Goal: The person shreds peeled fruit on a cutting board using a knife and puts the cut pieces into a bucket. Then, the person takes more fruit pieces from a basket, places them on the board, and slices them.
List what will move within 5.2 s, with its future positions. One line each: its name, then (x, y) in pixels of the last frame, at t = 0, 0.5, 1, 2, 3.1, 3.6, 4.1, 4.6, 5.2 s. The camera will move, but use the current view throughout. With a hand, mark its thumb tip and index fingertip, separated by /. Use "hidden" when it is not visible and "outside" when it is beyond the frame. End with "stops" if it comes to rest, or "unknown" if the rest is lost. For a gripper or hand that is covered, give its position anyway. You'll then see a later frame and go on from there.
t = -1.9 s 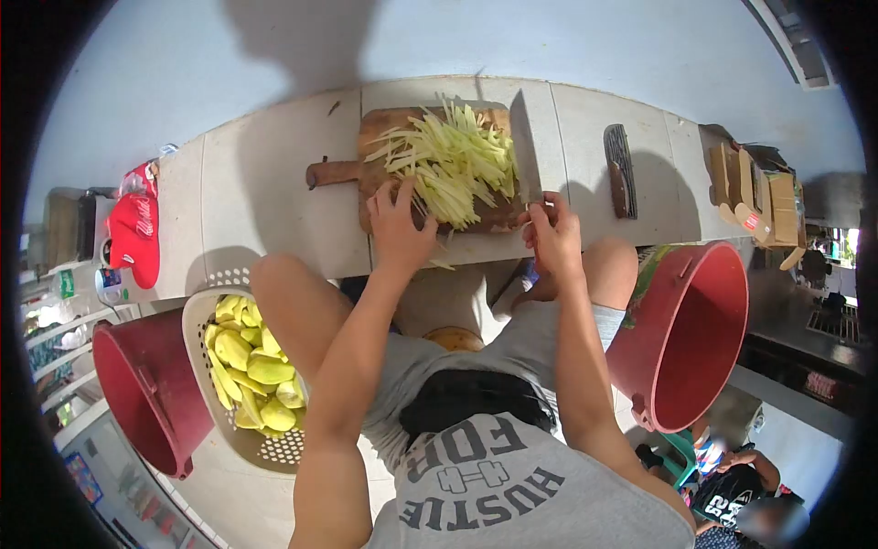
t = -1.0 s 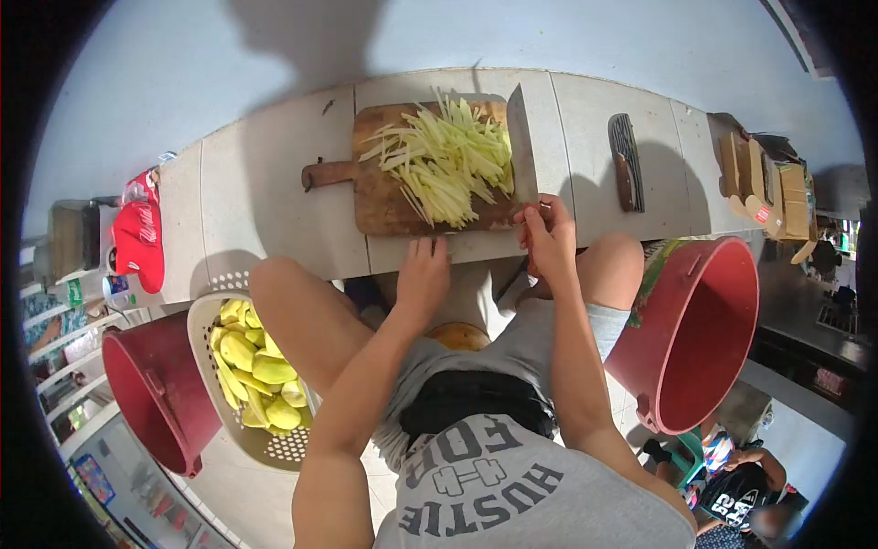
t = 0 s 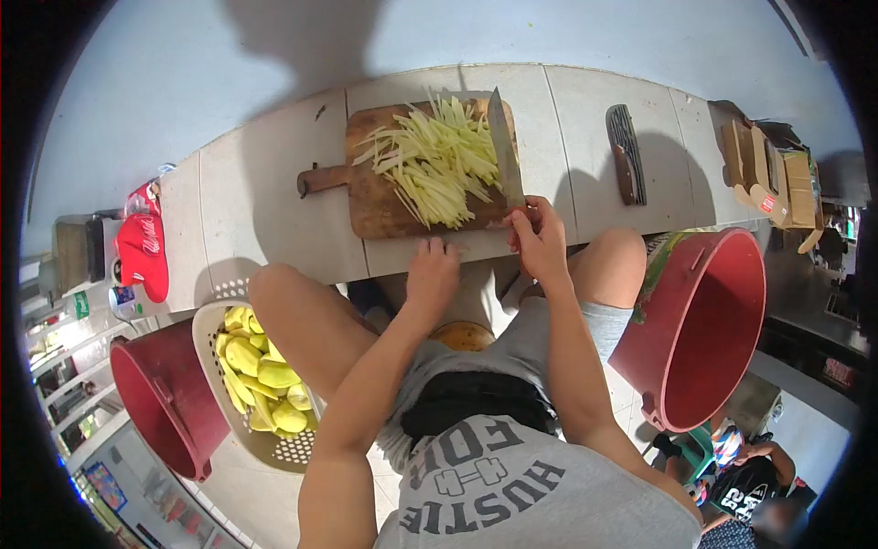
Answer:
red-handled kitchen knife: (509, 170) (538, 153) (541, 145) (542, 159) stops
large bunch of shredded fruit: (438, 159) (438, 159) (438, 159) (442, 151) (477, 131) (756, 302) hidden hidden hidden
handful of shredded fruit: hidden hidden hidden hidden hidden (441, 158) (441, 158) (441, 158) (428, 128)
left hand: (447, 263)/(448, 249) (453, 254)/(452, 248) (436, 199)/(420, 175) (461, 187)/(413, 125) (503, 172)/(455, 88) (727, 315)/(766, 266) (737, 286)/(734, 284) (399, 185)/(397, 173) (436, 143)/(423, 121)
right hand: (515, 213)/(516, 202) (538, 192)/(546, 183) (540, 179)/(547, 168) (473, 173)/(439, 121) (501, 172)/(465, 85) (740, 336)/(770, 275) (719, 322)/(723, 311) (546, 217)/(554, 191) (429, 167)/(444, 131)

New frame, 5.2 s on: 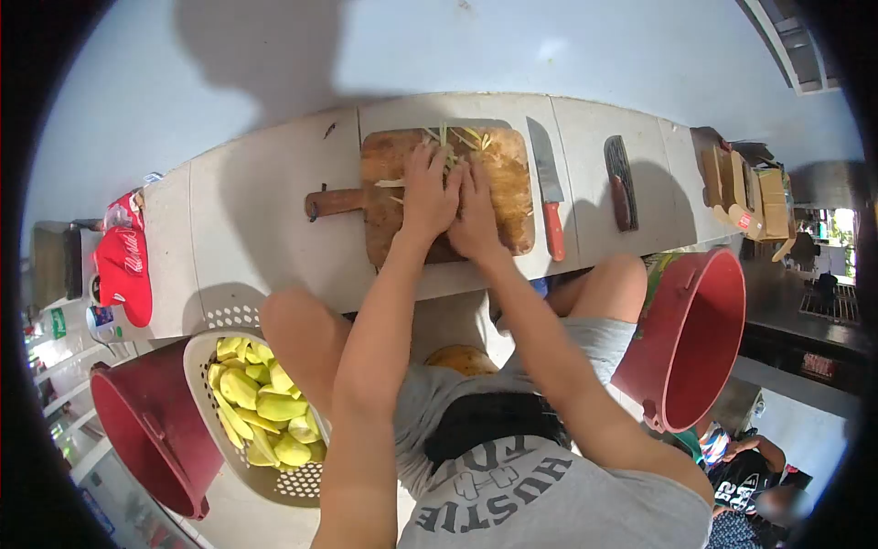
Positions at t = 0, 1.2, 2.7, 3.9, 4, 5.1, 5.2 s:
handful of shredded fruit: (451, 156) (444, 194) (450, 187) hidden hidden hidden hidden
left hand: (459, 172)/(444, 148) (417, 197)/(399, 155) (456, 203)/(442, 171) (647, 254)/(647, 243) (604, 238)/(602, 225) (418, 263)/(434, 262) (418, 262)/(433, 260)
right hand: (450, 196)/(467, 160) (464, 202)/(456, 159) (459, 195)/(448, 170) (691, 289)/(689, 280) (648, 272)/(646, 259) (436, 195)/(418, 170) (441, 199)/(425, 175)

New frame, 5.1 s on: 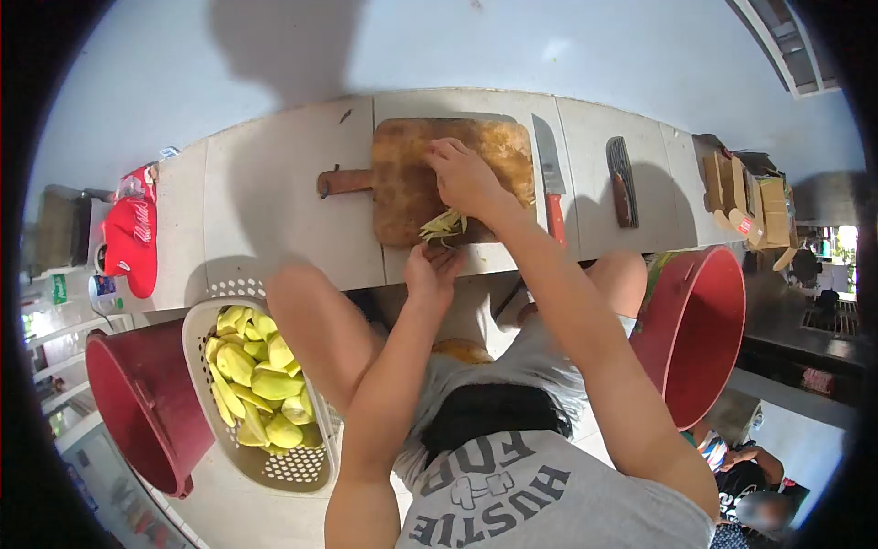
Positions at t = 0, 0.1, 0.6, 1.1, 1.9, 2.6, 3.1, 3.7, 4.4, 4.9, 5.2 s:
small bunch of fruit shreds: (442, 226) (442, 226) (442, 226) (444, 225) (517, 245) hidden hidden hidden hidden hidden hidden
left hand: (423, 243)/(438, 244) (423, 243)/(437, 243) (421, 241)/(437, 239) (420, 239)/(440, 235) (501, 226)/(519, 230) (728, 301)/(730, 294) (715, 304)/(714, 301) (737, 271)/(733, 282) (575, 196)/(620, 231) (461, 249)/(557, 253) (440, 244)/(548, 244)
right hand: (443, 177)/(428, 153) (448, 182)/(434, 160) (440, 170)/(432, 152) (466, 199)/(450, 183) (585, 256)/(585, 239) (687, 352)/(690, 347) (683, 350)/(686, 343) (686, 347)/(689, 342) (646, 294)/(650, 284) (541, 261)/(549, 247) (549, 251)/(550, 240)

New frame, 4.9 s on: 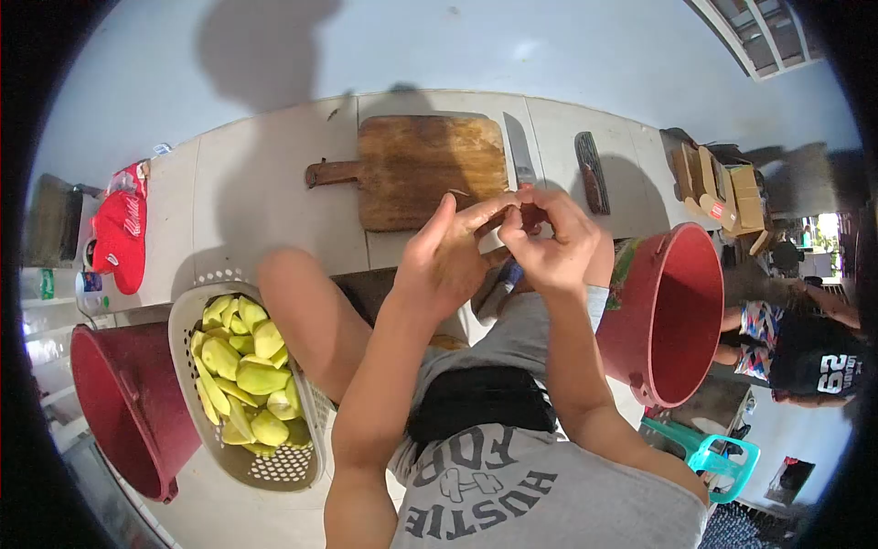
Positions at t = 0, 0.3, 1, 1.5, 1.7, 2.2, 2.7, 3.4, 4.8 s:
peeled green fruit piece: hidden hidden hidden hidden hidden hidden (251, 314) (256, 314) (330, 153)
peeled green fruit piece: hidden hidden hidden hidden hidden hidden hidden (263, 330) (376, 179)
left hand: (442, 190)/(527, 199) (424, 189)/(518, 193) (464, 228)/(519, 211) (450, 232)/(517, 214) (423, 240)/(471, 227) (234, 345)/(233, 339) (277, 327)/(234, 301) (280, 335)/(241, 297) (262, 196)/(247, 175)
right hand: (514, 210)/(520, 196) (520, 203)/(520, 194) (520, 211)/(524, 202) (512, 212)/(507, 210) (527, 203)/(517, 222) (489, 272)/(491, 260) (489, 268)/(488, 252) (484, 272)/(483, 256) (475, 270)/(476, 253)

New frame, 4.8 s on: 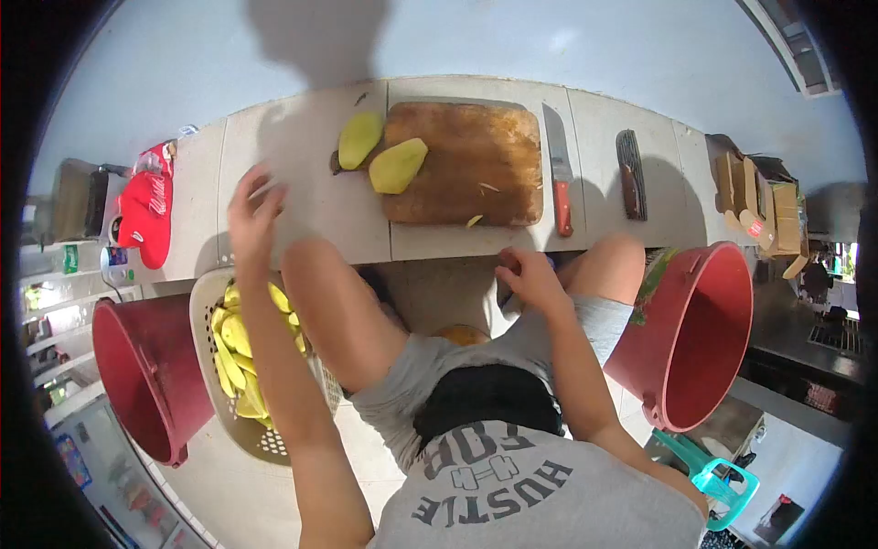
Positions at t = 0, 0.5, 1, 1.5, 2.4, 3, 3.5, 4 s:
handful of peeled green fruit slices: hidden hidden (237, 339) (232, 328) (201, 311) (387, 122) stops
left hand: (279, 188)/(265, 165) (280, 351)/(242, 340) (261, 350)/(223, 343) (253, 331)/(218, 323) (206, 313)/(190, 315) (405, 109)/(378, 110) (323, 126)/(301, 113) (243, 325)/(217, 311)
right hand: (499, 271)/(502, 253) (487, 281)/(490, 265) (494, 279)/(497, 268) (493, 285)/(498, 272) (494, 282)/(499, 265) (496, 278)/(501, 263) (493, 281)/(498, 264) (483, 286)/(486, 271)

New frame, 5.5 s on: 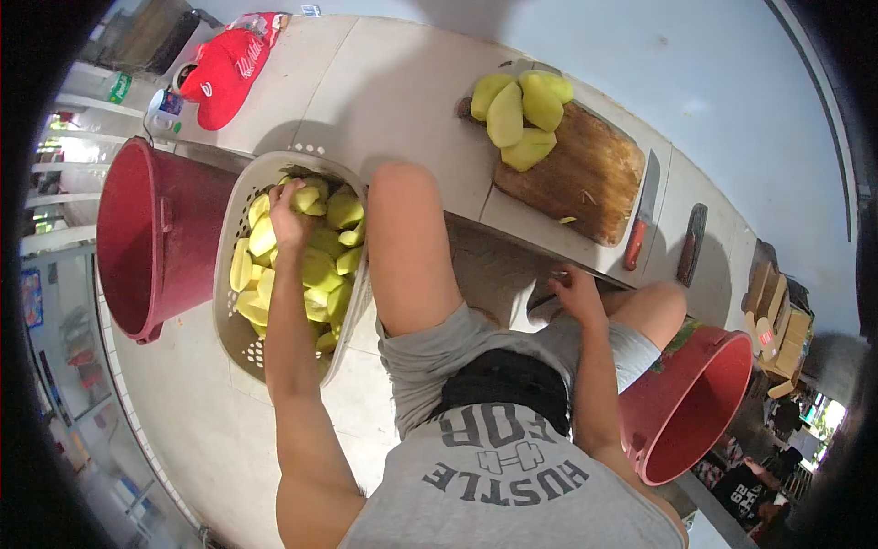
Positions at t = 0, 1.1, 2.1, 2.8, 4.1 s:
handful of peeled green fruit slices: (305, 199) (298, 153) (536, 108) (518, 95) (538, 101)
peeled yellow-green fruit slice: hidden hidden hidden (532, 129) (600, 160)
left hand: (306, 210)/(302, 180) (284, 157)/(268, 129) (507, 111)/(526, 77) (490, 97)/(477, 77) (613, 172)/(597, 140)
right hand: (549, 281)/(555, 269) (549, 283)/(557, 270) (554, 281)/(561, 268) (557, 275)/(560, 265) (643, 237)/(657, 238)

